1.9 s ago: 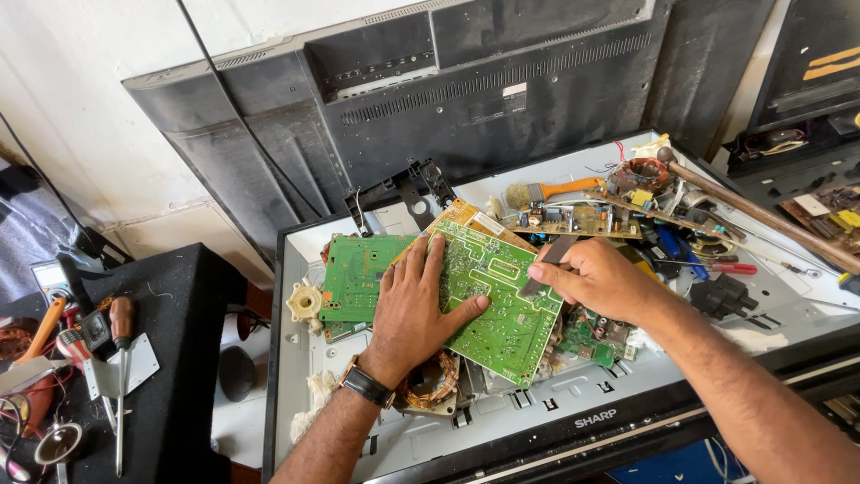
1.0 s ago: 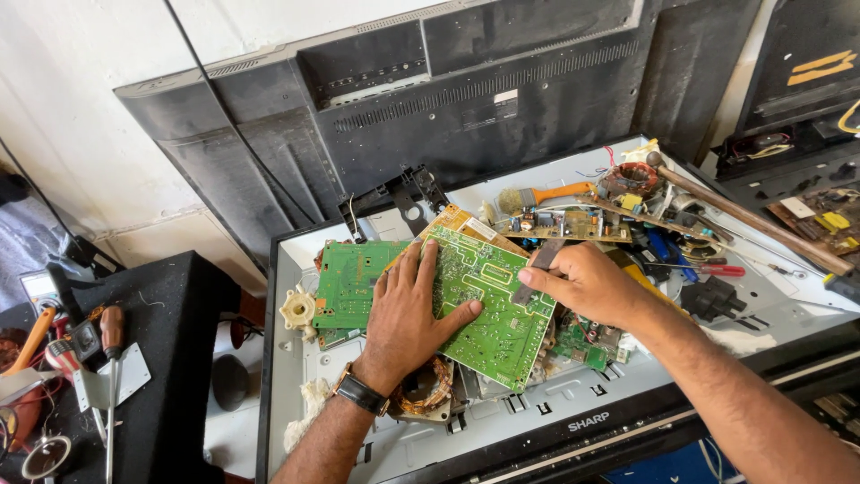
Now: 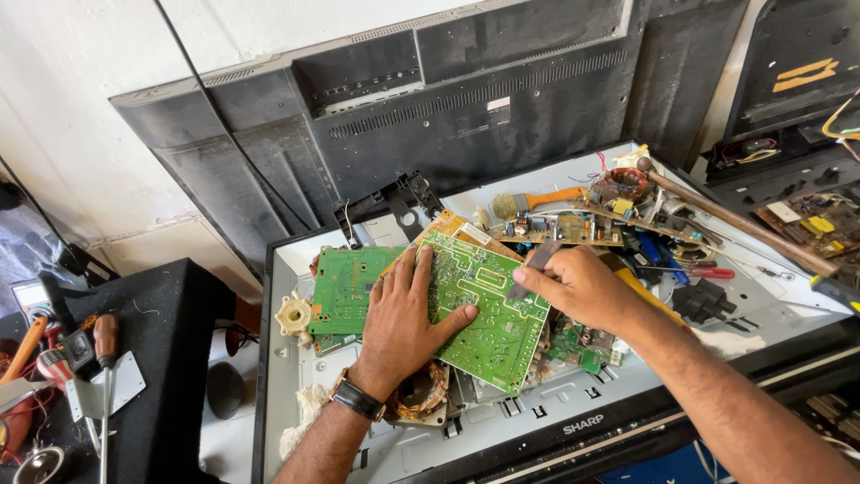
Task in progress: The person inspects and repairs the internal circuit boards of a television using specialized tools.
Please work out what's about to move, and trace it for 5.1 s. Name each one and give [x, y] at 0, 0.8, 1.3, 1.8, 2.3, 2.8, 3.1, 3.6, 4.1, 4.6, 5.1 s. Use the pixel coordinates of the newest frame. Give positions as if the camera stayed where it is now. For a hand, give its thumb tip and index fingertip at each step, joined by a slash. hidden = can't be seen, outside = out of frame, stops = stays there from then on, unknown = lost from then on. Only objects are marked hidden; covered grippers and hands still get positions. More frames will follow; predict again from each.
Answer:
right hand: [531, 278]/[532, 293] [529, 274]/[540, 301] [528, 277]/[544, 308] [534, 280]/[552, 307] [523, 282]/[545, 311] [518, 272]/[541, 307] [525, 277]/[550, 311] [522, 257]/[545, 303] [522, 258]/[546, 305] [527, 254]/[547, 303] [529, 256]/[544, 300]

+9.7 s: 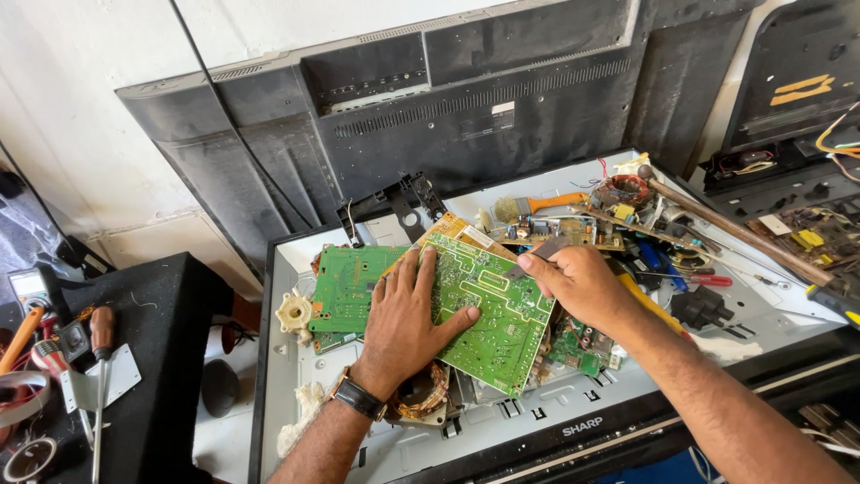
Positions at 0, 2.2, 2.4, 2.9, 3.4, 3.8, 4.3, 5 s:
right hand: [524, 256]/[547, 302] [529, 266]/[532, 289] [537, 262]/[541, 286] [536, 264]/[539, 286] [530, 265]/[530, 284] [518, 272]/[519, 285] [521, 273]/[526, 294] [519, 272]/[552, 297]

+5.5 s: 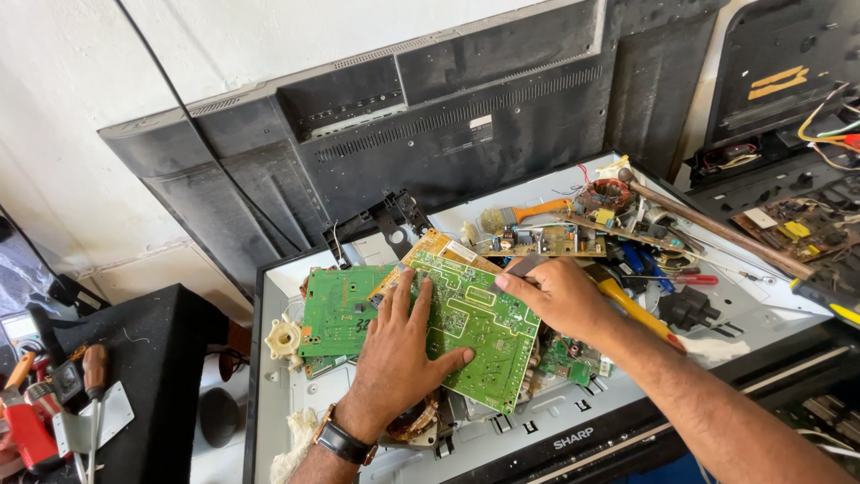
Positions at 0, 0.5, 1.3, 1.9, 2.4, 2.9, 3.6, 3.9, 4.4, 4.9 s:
flat dark metal scraper blade: [517, 272] [522, 268] [518, 268] [513, 273] [513, 273] [512, 275] [510, 276] [510, 279] [504, 290] [510, 284]
right hand: [499, 283]/[502, 291] [506, 278]/[506, 287] [507, 278]/[514, 303] [499, 282]/[519, 316] [497, 283]/[516, 310] [495, 286]/[520, 308] [494, 284]/[508, 306] [492, 285]/[517, 310] [496, 289]/[492, 292] [497, 296]/[499, 295]

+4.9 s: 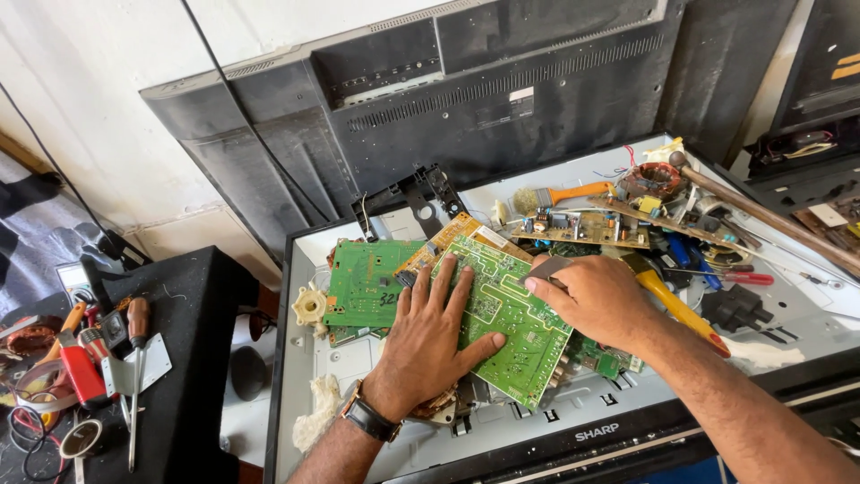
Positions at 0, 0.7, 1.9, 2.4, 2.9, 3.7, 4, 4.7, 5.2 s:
flat dark metal scraper blade: [544, 272] [550, 270] [556, 285] [558, 285] [557, 285] [555, 289] [556, 290] [546, 300] [552, 299]
right hand: [530, 284]/[531, 282] [532, 280]/[554, 309] [527, 279]/[540, 303] [530, 281]/[534, 296] [530, 285]/[536, 298] [533, 288]/[533, 298] [532, 288]/[532, 299] [523, 298]/[528, 307] [529, 298]/[532, 314]

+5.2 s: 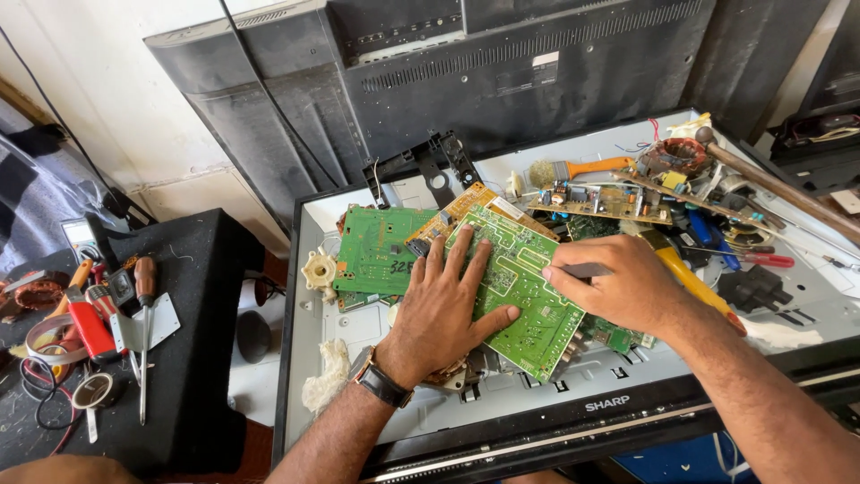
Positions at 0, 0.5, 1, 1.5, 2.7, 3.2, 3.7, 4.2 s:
flat dark metal scraper blade: [576, 270] [585, 272] [580, 273] [585, 258] [587, 251] [588, 255] [585, 258] [561, 248]
left hand: [523, 308]/[484, 245] [525, 310]/[487, 245] [526, 312]/[488, 248] [529, 312]/[490, 246] [526, 304]/[498, 235] [533, 308]/[494, 243] stops
right hand: [552, 268]/[555, 285] [553, 273]/[575, 300] [547, 269]/[556, 290] [553, 257]/[557, 267] [550, 259]/[557, 265] [554, 259]/[569, 276] [552, 263]/[566, 282] [534, 250]/[545, 266]

